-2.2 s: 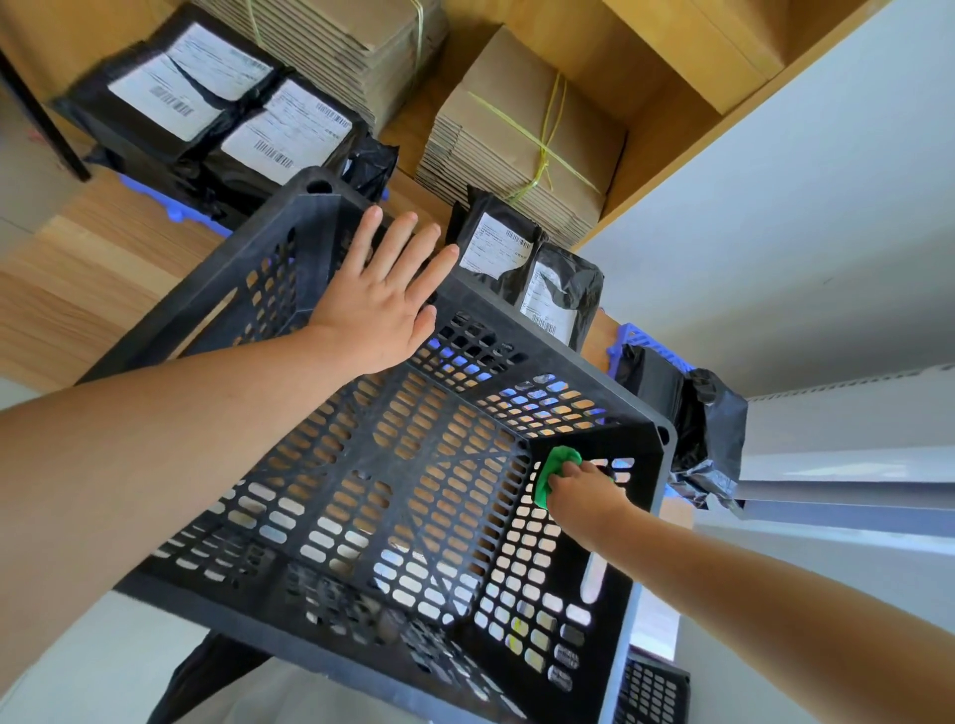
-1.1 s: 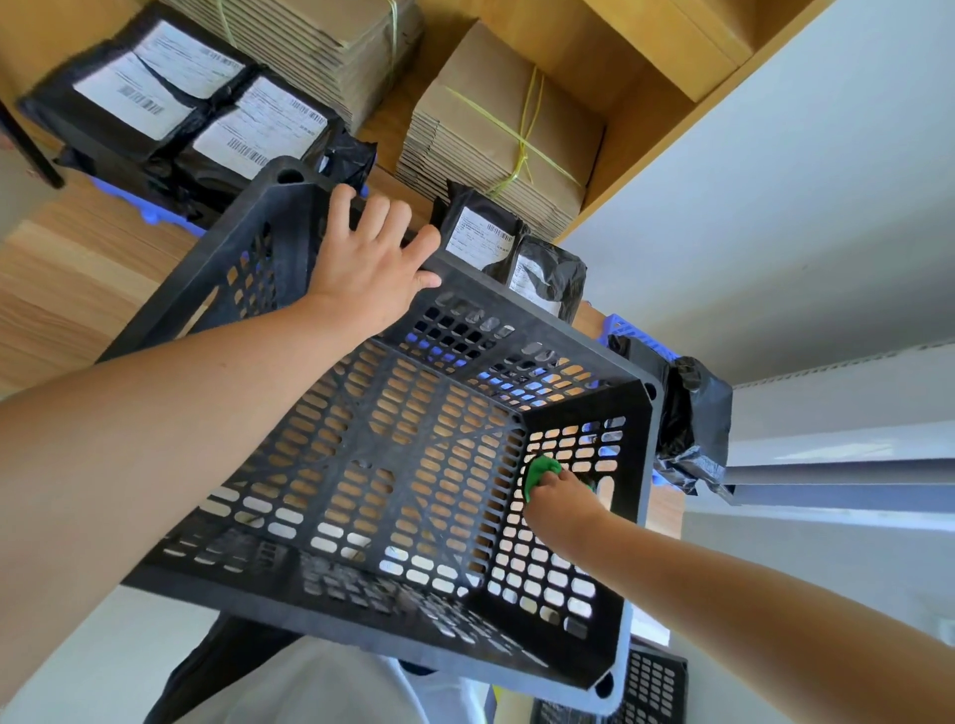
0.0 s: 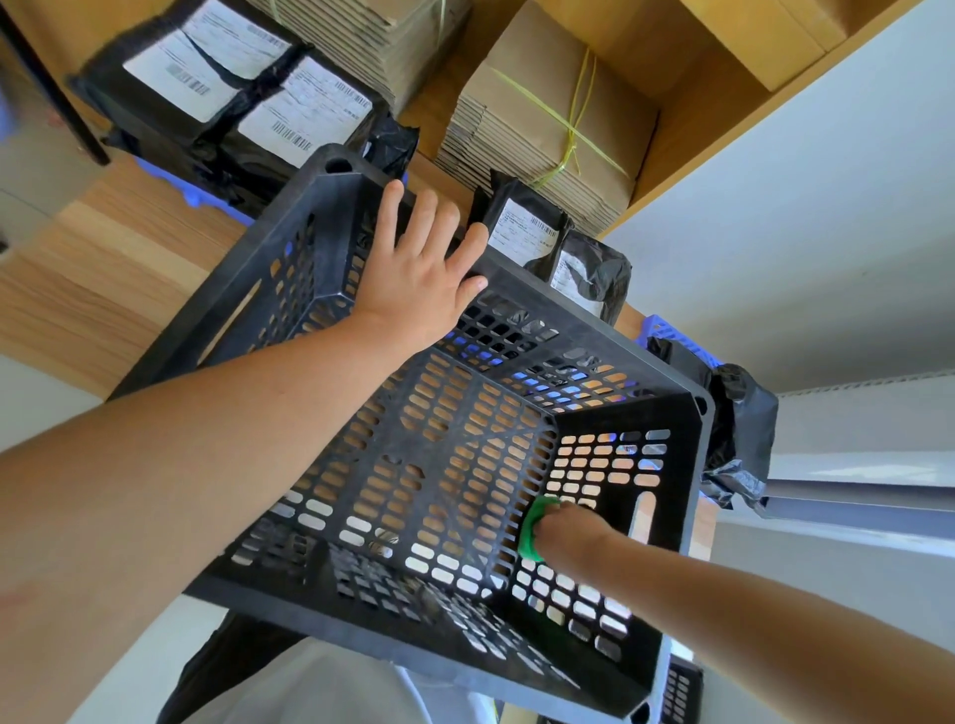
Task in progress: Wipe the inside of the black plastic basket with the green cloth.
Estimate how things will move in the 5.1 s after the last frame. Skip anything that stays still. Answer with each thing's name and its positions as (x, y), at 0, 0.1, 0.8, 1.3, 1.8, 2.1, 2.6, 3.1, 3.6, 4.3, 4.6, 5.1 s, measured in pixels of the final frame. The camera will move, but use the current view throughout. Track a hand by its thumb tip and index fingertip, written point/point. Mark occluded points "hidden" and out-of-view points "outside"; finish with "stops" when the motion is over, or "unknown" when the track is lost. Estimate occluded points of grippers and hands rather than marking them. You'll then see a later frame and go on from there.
green cloth: (534, 527) (539, 505) (555, 427) (530, 507) (501, 599) (512, 481) (525, 424) (529, 420) (535, 418) (533, 418) (514, 408) (418, 355)
left hand: (481, 275)/(466, 222) (482, 274)/(467, 223) (481, 270)/(465, 223) (480, 272)/(463, 224) (479, 274)/(464, 225) (468, 280)/(482, 213) (448, 274)/(470, 219) (448, 267)/(467, 216) (445, 269)/(467, 218) (362, 224)/(404, 174) stops
right hand: (568, 547)/(559, 537) (571, 519)/(563, 509) (563, 456)/(553, 442) (529, 544)/(524, 536) (535, 594)/(506, 580) (548, 506)/(528, 498) (503, 450)/(526, 420) (527, 455)/(539, 410) (528, 453)/(546, 409) (532, 455)/(545, 408) (502, 431)/(517, 396) (403, 381)/(426, 336)

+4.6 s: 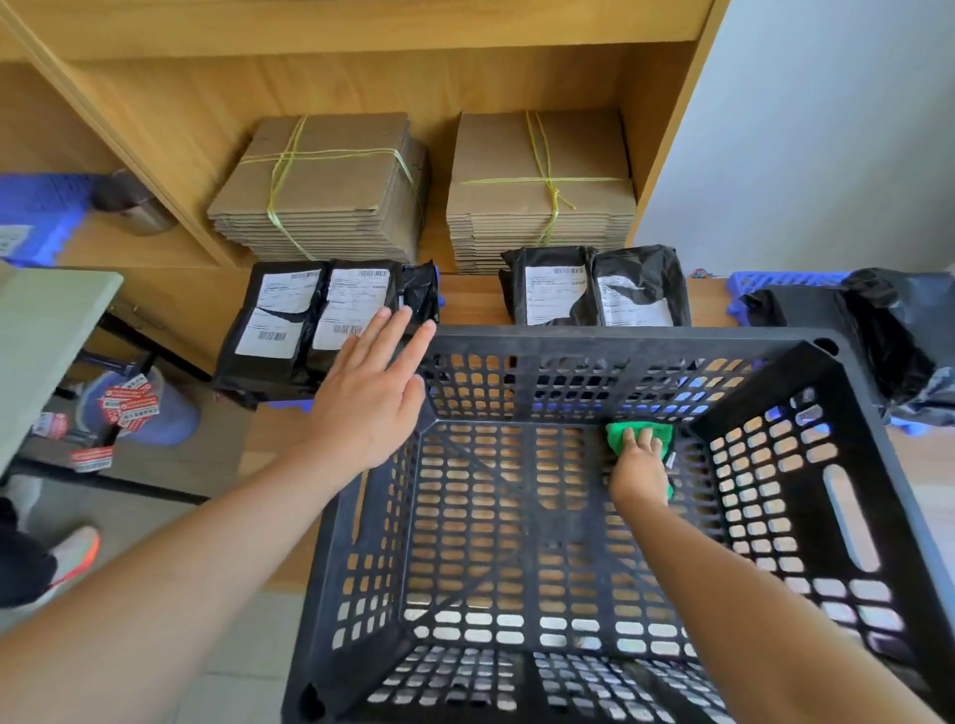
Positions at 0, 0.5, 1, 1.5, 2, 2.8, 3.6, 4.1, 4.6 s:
green cloth: (639, 440) (522, 439) (453, 433) (475, 457) (615, 457) (646, 483) (437, 496) (533, 506) (692, 500)
right hand: (639, 469)/(635, 428) (521, 468)/(520, 419) (445, 477)/(429, 421) (498, 495)/(470, 448) (636, 496)/(607, 450) (632, 520)/(639, 473) (449, 550)/(425, 496) (571, 546)/(526, 504) (716, 548)/(685, 492)

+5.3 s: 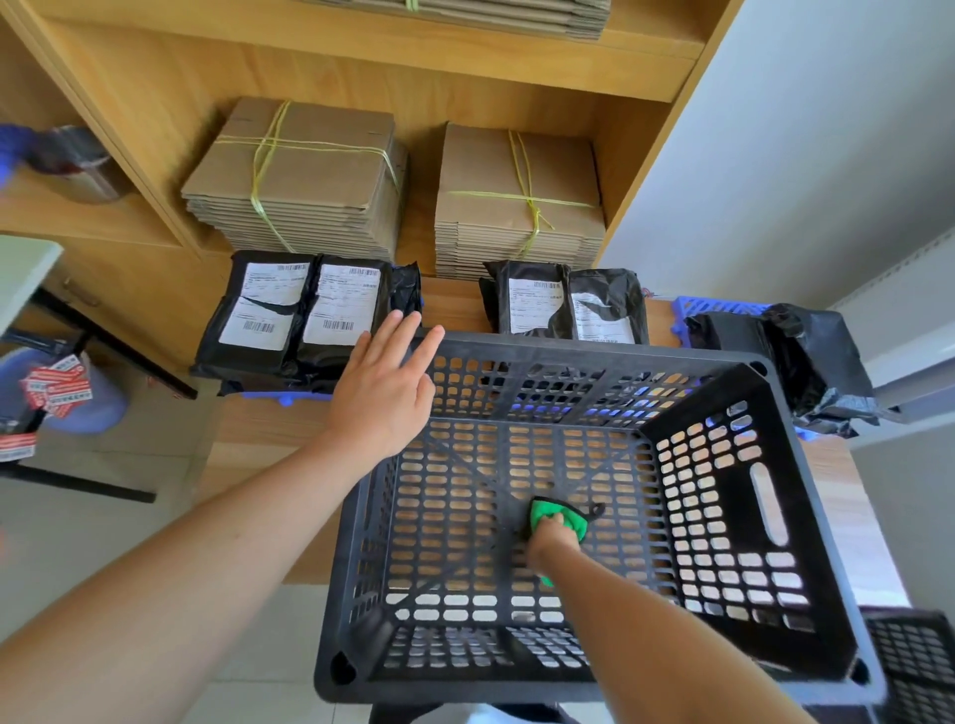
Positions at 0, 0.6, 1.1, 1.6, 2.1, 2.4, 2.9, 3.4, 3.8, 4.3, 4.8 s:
green cloth: (557, 519) (413, 527) (521, 547) (646, 540) (587, 569) (488, 569) (405, 582) (553, 592) (651, 591) (633, 624) (490, 620)
right hand: (544, 551)/(547, 508) (422, 583)/(405, 544) (563, 574)/(514, 556) (678, 576)/(641, 526) (585, 608)/(581, 592) (487, 605)/(490, 592) (444, 607)/(396, 590) (598, 608)/(551, 610) (691, 618)/(666, 604) (635, 610)/(618, 594) (461, 612)/(465, 604)

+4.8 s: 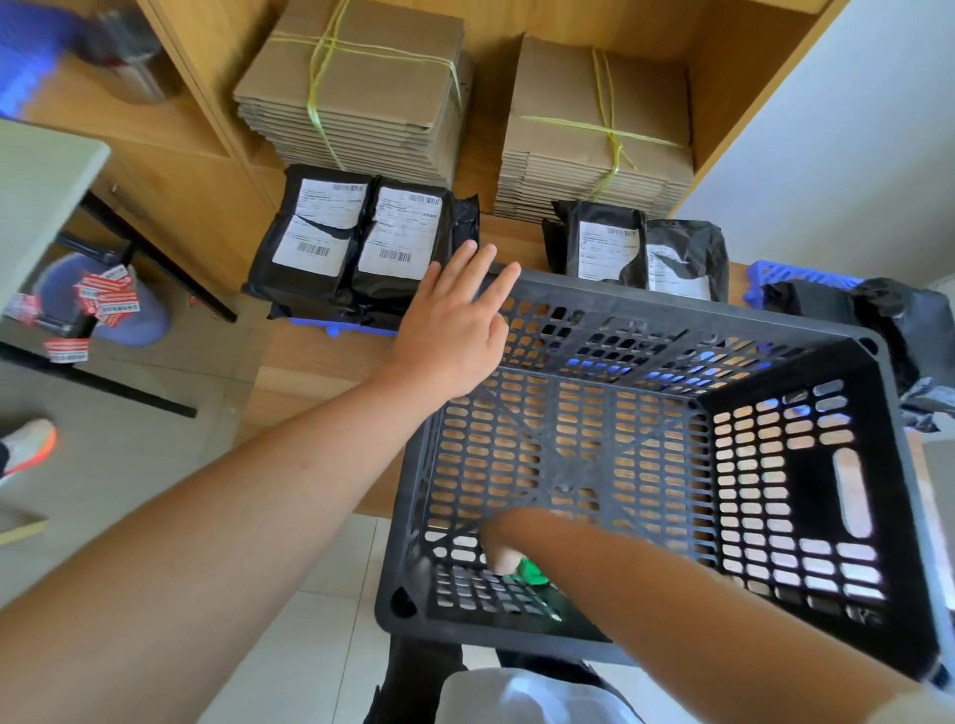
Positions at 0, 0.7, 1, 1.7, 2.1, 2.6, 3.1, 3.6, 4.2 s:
green cloth: (530, 570) (488, 430) (470, 386) (453, 453) (467, 531) (496, 385) (506, 398) (495, 520) (531, 441)
right hand: (503, 559)/(504, 552) (517, 439)/(489, 418) (467, 407)/(459, 369) (482, 494)/(441, 461) (524, 537)/(477, 550) (530, 409)/(488, 398) (542, 432)/(499, 400) (545, 540)/(493, 535) (583, 460)/(543, 455)

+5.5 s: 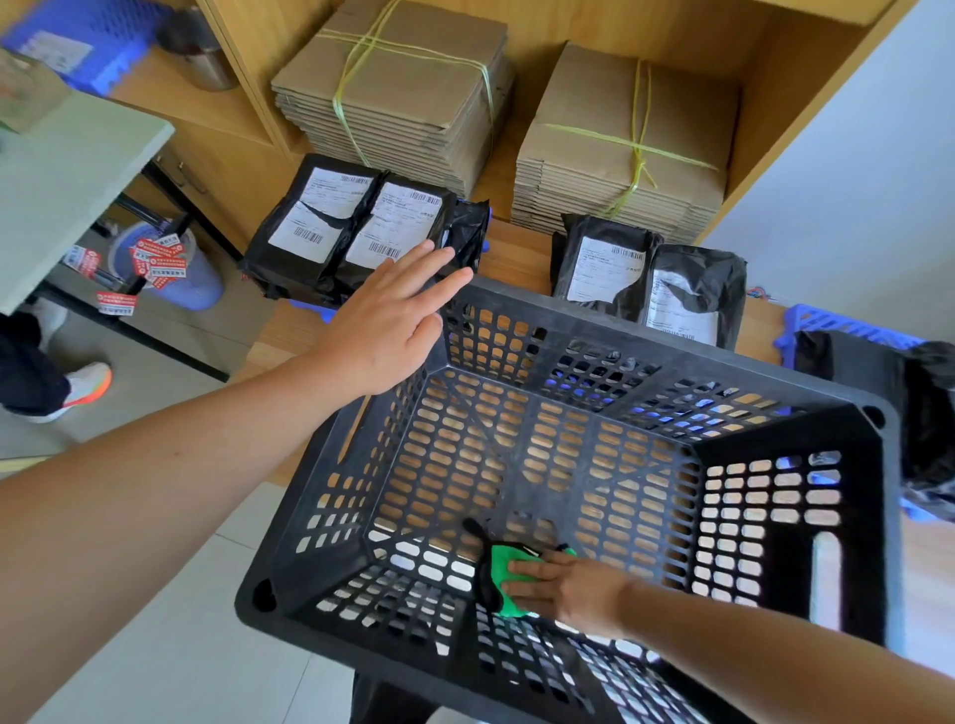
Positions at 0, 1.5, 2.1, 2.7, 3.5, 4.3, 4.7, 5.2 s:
green cloth: (513, 579) (554, 422) (534, 502) (553, 594) (604, 436) (576, 578) (611, 611) (625, 445)
left hand: (432, 308)/(463, 268) (430, 309)/(462, 267) (438, 310)/(463, 262) (454, 330)/(459, 258) stops
right hand: (575, 614)/(528, 604) (585, 448)/(549, 417) (567, 546)/(525, 521) (613, 630)/(578, 625) (633, 462)/(599, 441) (621, 601)/(578, 598) (659, 611)/(643, 605) (660, 464)/(625, 452)

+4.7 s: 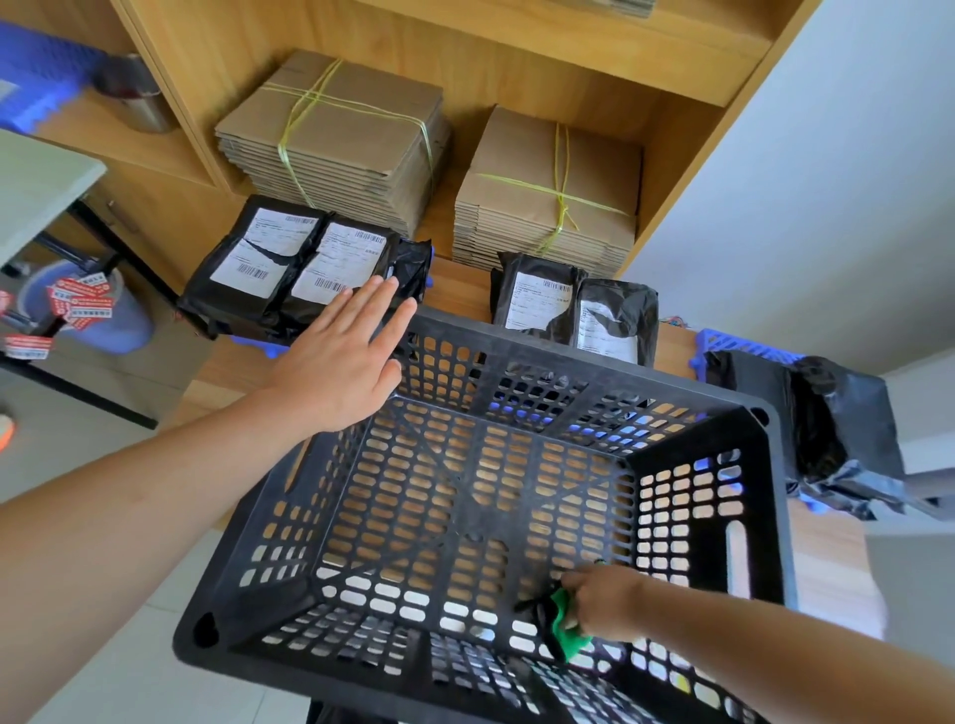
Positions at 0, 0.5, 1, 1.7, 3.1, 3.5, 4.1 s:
green cloth: (563, 624) (566, 461) (586, 492) (582, 638) (618, 472) (608, 564) (609, 603)
right hand: (606, 618)/(591, 615) (598, 476)/(567, 469) (611, 522)/(586, 496) (632, 658)/(624, 654) (623, 495)/(621, 481) (613, 584)/(605, 572) (620, 603)/(613, 594)

